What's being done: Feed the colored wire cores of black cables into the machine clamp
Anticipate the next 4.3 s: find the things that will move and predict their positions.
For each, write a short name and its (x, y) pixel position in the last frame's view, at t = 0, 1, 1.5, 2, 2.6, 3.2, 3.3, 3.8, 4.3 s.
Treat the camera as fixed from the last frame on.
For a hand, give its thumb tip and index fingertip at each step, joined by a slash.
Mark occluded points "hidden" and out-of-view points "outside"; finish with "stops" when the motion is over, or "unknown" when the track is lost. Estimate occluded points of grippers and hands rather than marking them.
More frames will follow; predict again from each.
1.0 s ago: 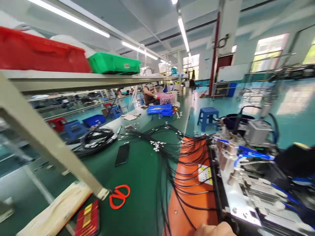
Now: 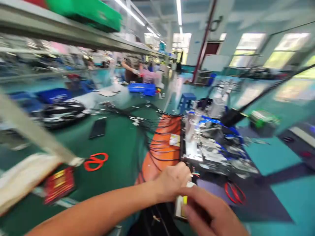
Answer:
left hand: (194, 180)/(189, 182) (188, 177)/(185, 180) (183, 175)/(192, 172) stops
right hand: (184, 209)/(175, 197) (197, 172)/(196, 179) stops

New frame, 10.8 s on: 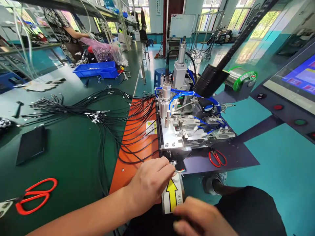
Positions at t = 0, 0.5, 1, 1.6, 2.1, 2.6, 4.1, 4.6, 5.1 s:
left hand: (171, 176)/(172, 177) (170, 172)/(169, 176) (170, 171)/(168, 176) (173, 176)/(169, 181) (172, 174)/(171, 177) (172, 173)/(171, 174) (165, 170)/(169, 167) stops
right hand: (175, 224)/(171, 220) (186, 178)/(183, 168) (176, 166)/(175, 167) (178, 169)/(177, 173) (183, 165)/(181, 167) (181, 162)/(180, 169) (178, 159)/(178, 166) stops

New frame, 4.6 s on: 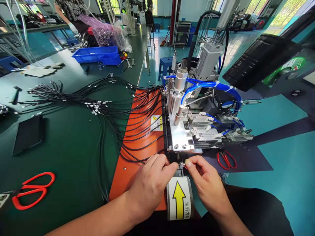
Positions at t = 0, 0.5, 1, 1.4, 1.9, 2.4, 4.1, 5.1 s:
left hand: (171, 174)/(176, 169) (170, 174)/(177, 168) (171, 173)/(178, 168) (172, 175)/(178, 169) (171, 174)/(178, 168) (170, 171)/(176, 171) (188, 211)/(199, 209) (179, 177)/(177, 181)
right hand: (187, 161)/(186, 168) (187, 162)/(186, 167) (186, 161)/(185, 167) (187, 168)/(185, 175) (187, 165)/(189, 175) (189, 164)/(183, 160) (171, 234)/outside (195, 182)/(193, 171)

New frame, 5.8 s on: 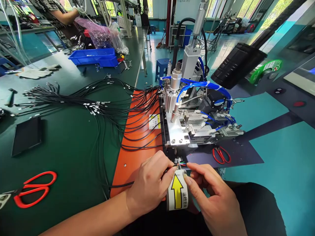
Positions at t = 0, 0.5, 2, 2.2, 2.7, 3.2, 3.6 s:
left hand: (173, 168)/(173, 171) (172, 168)/(171, 173) (173, 173)/(172, 177) (173, 173)/(173, 176) (175, 174)/(175, 177) stops
right hand: (189, 179)/(188, 168) (189, 181)/(185, 166) (185, 168)/(180, 167) (184, 168)/(181, 172) (187, 173)/(183, 173) (185, 170)/(183, 173) (185, 166)/(184, 172)

